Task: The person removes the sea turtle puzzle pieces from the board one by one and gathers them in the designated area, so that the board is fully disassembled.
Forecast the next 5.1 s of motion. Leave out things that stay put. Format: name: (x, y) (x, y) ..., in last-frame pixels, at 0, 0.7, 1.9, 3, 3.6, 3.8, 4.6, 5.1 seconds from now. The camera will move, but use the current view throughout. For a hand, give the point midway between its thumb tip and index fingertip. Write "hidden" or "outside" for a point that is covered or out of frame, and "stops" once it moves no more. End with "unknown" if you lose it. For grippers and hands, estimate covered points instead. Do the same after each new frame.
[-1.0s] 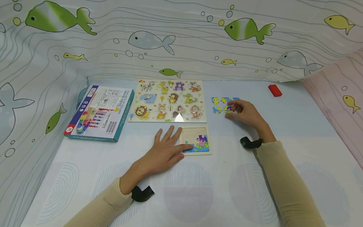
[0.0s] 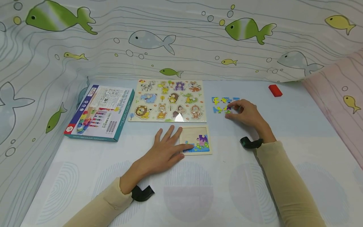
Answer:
right hand: (225, 112) (226, 111) (204, 127) (196, 139) stops

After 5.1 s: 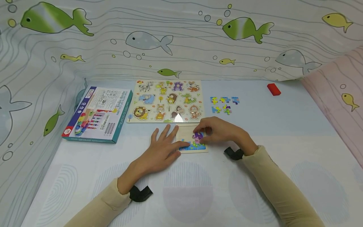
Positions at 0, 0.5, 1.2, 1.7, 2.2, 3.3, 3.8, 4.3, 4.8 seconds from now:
purple jigsaw piece: (198, 136) (203, 126) (219, 113) (230, 109) (236, 110) stops
right hand: (194, 139) (198, 129) (215, 115) (226, 111) (234, 110) stops

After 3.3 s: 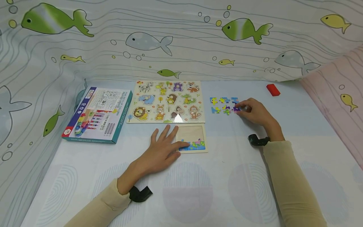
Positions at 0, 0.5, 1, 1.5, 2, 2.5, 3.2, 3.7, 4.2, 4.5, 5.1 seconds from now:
right hand: (234, 110) (235, 110) (235, 110) (235, 110) (236, 110) (235, 109) (228, 107) (209, 118) (194, 132) (192, 139) (193, 143)

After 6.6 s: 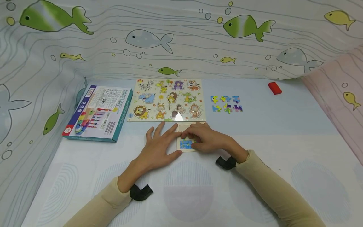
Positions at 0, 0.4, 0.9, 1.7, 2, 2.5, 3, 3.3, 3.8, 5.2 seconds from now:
blue corner jigsaw piece: (184, 144) (184, 144) (184, 144) (184, 144) (185, 144) (184, 144) (184, 144) (185, 143) (191, 132) (218, 117)
right hand: (184, 143) (184, 143) (184, 143) (184, 143) (184, 142) (183, 141) (180, 142) (181, 140) (188, 127) (214, 116)

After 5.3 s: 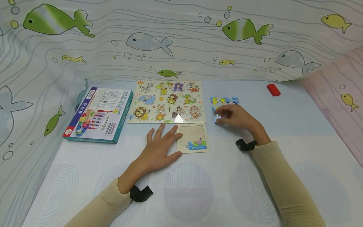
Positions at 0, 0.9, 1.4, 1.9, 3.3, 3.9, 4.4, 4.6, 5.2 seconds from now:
right hand: (213, 118) (213, 122) (213, 122) (212, 122) (189, 144) stops

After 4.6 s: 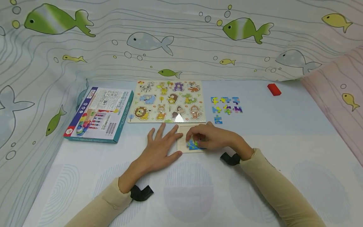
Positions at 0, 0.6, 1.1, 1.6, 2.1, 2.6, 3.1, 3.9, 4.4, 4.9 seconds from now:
blue and green edge jigsaw piece: (193, 144) (192, 145) (195, 132) (212, 118) (227, 117) (229, 119) (229, 120) (228, 120) (228, 120) hidden
right hand: (190, 144) (189, 144) (194, 131) (211, 117) (227, 115) (228, 118) (225, 120) (226, 121) (225, 121) (216, 122)

